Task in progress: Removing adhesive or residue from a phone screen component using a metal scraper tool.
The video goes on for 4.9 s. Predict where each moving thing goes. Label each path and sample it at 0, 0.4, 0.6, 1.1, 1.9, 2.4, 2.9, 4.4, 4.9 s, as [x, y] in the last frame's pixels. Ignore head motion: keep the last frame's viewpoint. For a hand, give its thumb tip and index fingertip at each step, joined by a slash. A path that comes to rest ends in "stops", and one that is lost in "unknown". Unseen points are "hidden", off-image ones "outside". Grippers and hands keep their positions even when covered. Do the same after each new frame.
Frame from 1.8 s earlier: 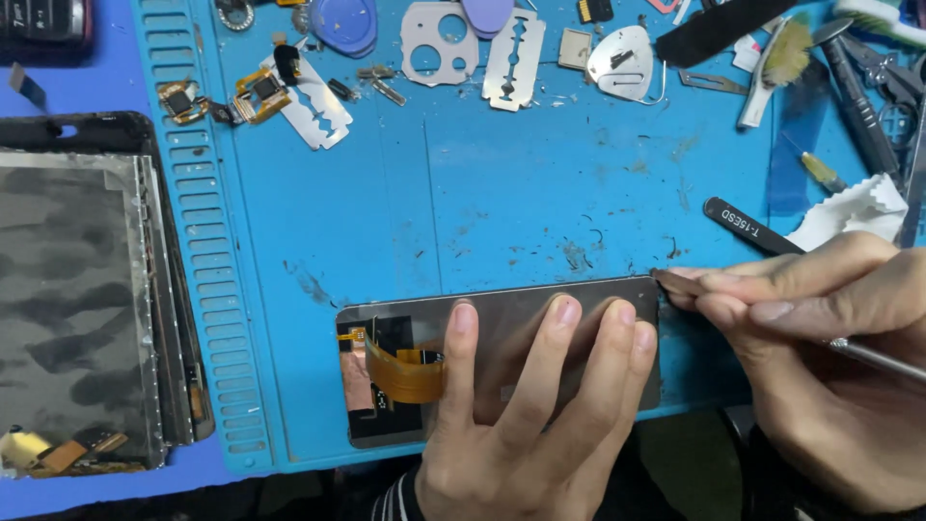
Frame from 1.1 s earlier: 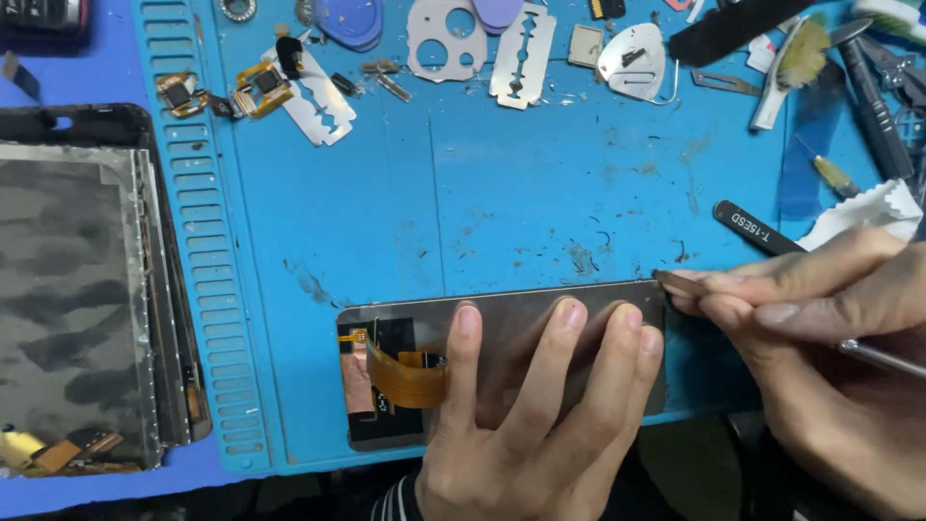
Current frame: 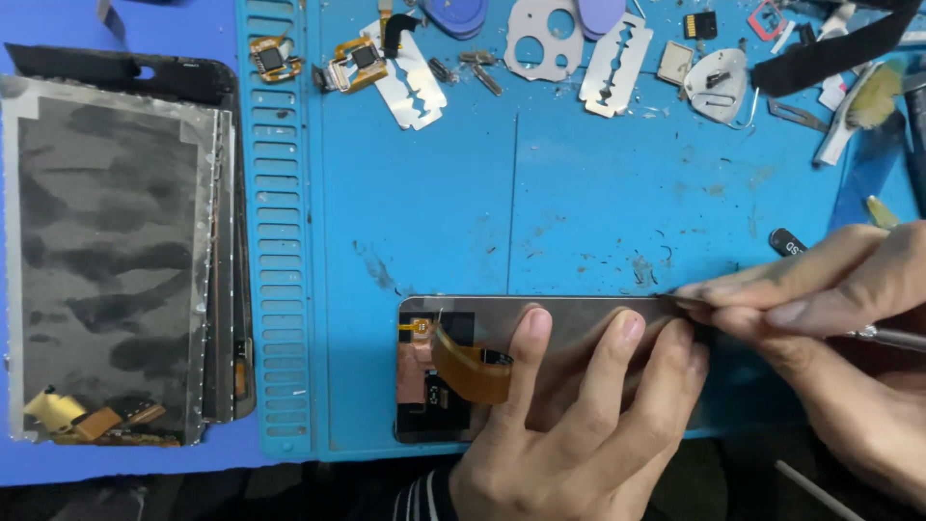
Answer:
metal scraper knife: [864, 333] [878, 318] [883, 316] [881, 311] [899, 334] [856, 327] [875, 305] [828, 309] [840, 307]
left hand: [658, 348]/[697, 337] [671, 359]/[700, 346] [662, 362]/[698, 348] [674, 364]/[695, 345] [668, 355]/[693, 340] [669, 351]/[691, 337] [670, 357]/[688, 343] [672, 353]/[681, 333] [668, 366]/[685, 339]
right hand: [752, 327]/[792, 300] [795, 310]/[799, 312] [799, 307]/[783, 311] [799, 303]/[793, 313] [774, 315]/[784, 316] [743, 316]/[781, 303] [761, 296]/[780, 294] [728, 313]/[741, 312] [711, 307]/[725, 310]

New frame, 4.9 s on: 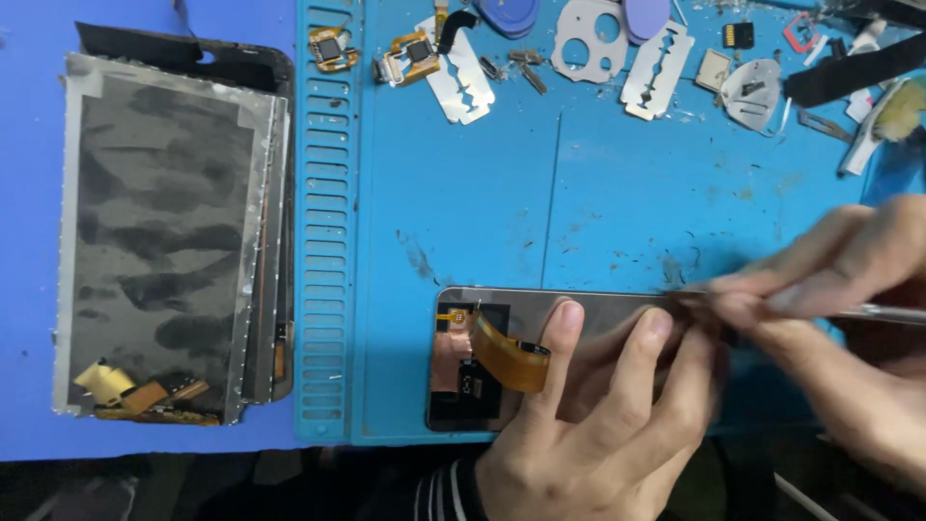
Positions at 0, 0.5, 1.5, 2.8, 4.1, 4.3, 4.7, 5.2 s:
metal scraper knife: [865, 311] [892, 309] [825, 311] [860, 313] [854, 320] [829, 316] [856, 311] [834, 311]
phone screen with orange flex cable: [577, 362] [577, 365] [579, 361] [591, 358] [625, 353] stops
left hand: [693, 365]/[712, 338] [676, 355]/[716, 337] [674, 373]/[702, 341] [577, 378]/[621, 351] [638, 349]/[633, 337] [640, 347]/[629, 332] [641, 352]/[629, 335] [636, 351]/[637, 339]
right hand: [735, 309]/[750, 312] [760, 304]/[737, 302] [707, 323]/[742, 312] [745, 308]/[804, 293] [729, 313]/[730, 311] [723, 310]/[754, 290] [748, 302]/[749, 320] [713, 313]/[754, 305]

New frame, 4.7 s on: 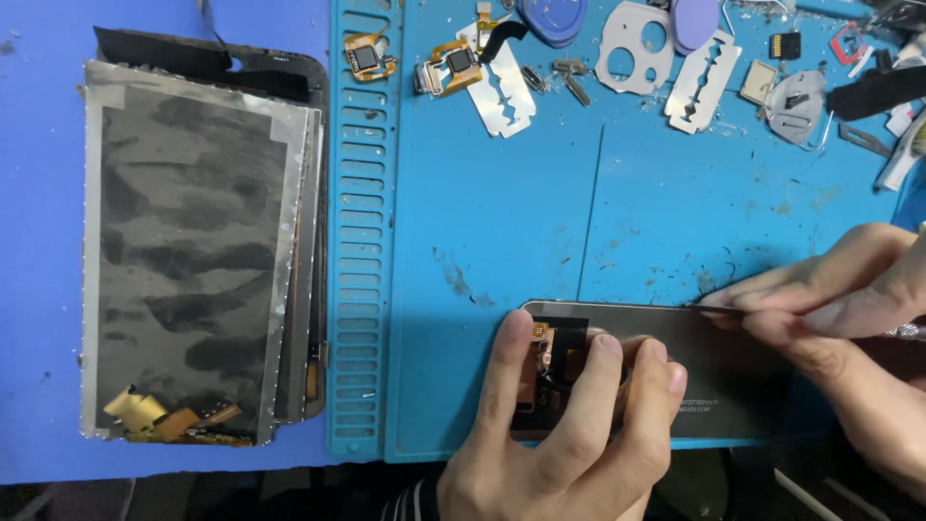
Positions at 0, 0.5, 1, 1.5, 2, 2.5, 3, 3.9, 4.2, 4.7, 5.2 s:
metal scraper knife: [890, 331] [873, 334] [816, 337] [882, 327] [821, 338] [825, 328] [860, 333] [813, 330] [836, 331] [831, 324] [804, 322]
phone screen with orange flex cable: [654, 372] [660, 376] [657, 392] [654, 387] [652, 384] [653, 383] [662, 389] stops
left hand: [670, 374]/[661, 358] [666, 373]/[670, 363] [649, 403]/[660, 388] [664, 390]/[658, 377] [656, 393]/[659, 380] [643, 402]/[657, 385] [661, 393]/[677, 379] [654, 414]/[676, 380] stops
right hand: [775, 320]/[775, 338] [742, 332]/[787, 325] [709, 342]/[767, 335] [765, 325]/[800, 316] [715, 338]/[776, 319] [699, 327]/[742, 318] [744, 323]/[773, 322] [694, 339]/[749, 322] [707, 335]/[761, 318] [702, 334]/[749, 330] [686, 333]/[735, 327]

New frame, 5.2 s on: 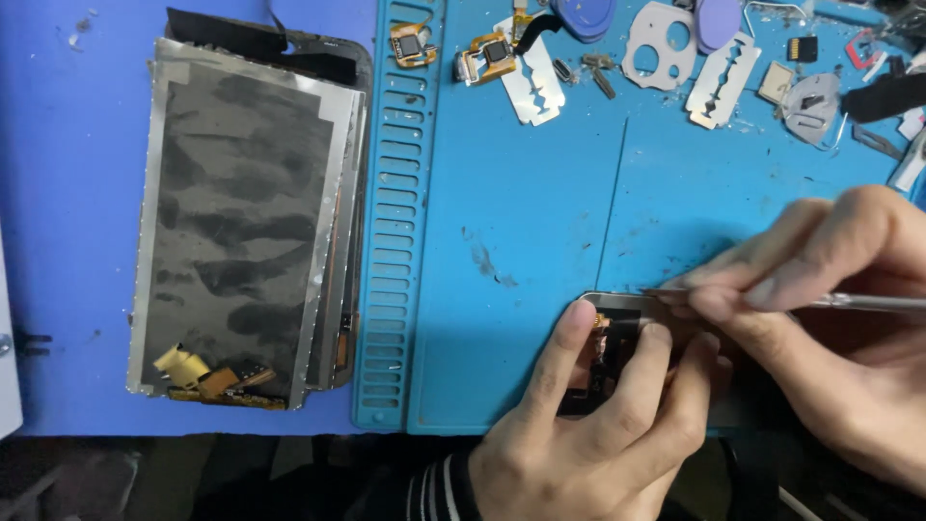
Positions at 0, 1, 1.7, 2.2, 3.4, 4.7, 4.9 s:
metal scraper knife: [838, 300] [821, 311] [868, 285] [871, 307] [830, 298] [835, 309] [817, 301]
right hand: [716, 311]/[767, 304] [722, 317]/[775, 308] [747, 297]/[805, 276] [740, 309]/[792, 294] [709, 308]/[771, 303] [714, 323]/[769, 318] [702, 311]/[766, 307]

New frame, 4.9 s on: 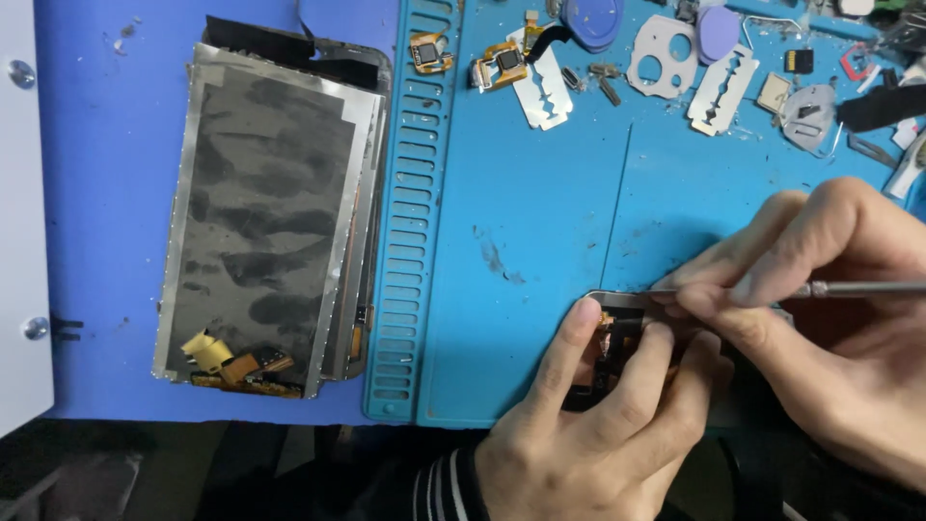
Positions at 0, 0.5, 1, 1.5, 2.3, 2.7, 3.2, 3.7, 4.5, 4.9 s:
metal scraper knife: [817, 289] [816, 304] [822, 290] [816, 284] [883, 280] [868, 291] [853, 285] [863, 283] [868, 310] [857, 306]
left hand: [681, 384]/[708, 355] [679, 383]/[708, 355] [681, 387]/[713, 354] [682, 389]/[706, 353] [694, 370]/[716, 346] [679, 369]/[695, 357] stops
right hand: [705, 301]/[768, 296] [710, 315]/[764, 304] [711, 298]/[778, 296] [710, 301]/[772, 294] [817, 273]/[814, 272] [750, 292]/[791, 275] [741, 290]/[780, 266] [736, 291]/[774, 267] [738, 305]/[789, 297] [730, 303]/[783, 282]

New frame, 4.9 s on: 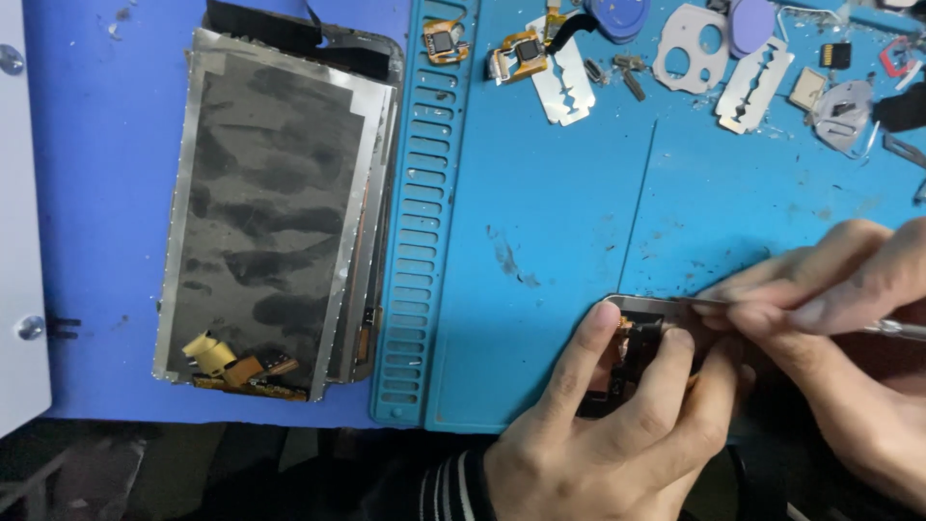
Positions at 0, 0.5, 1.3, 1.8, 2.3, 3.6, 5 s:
metal scraper knife: [886, 327] [881, 334] [871, 335] [874, 323] [873, 327] [850, 330] [857, 355]
phone screen with orange flex cable: [718, 369] [710, 370] [712, 367] [709, 367] [717, 372] [713, 371] [732, 387]
right hand: [750, 318]/[807, 299] [750, 324]/[802, 314] [755, 322]/[800, 311] [758, 319]/[805, 311] [750, 322]/[793, 302] [738, 324]/[787, 312] [747, 334]/[776, 320]

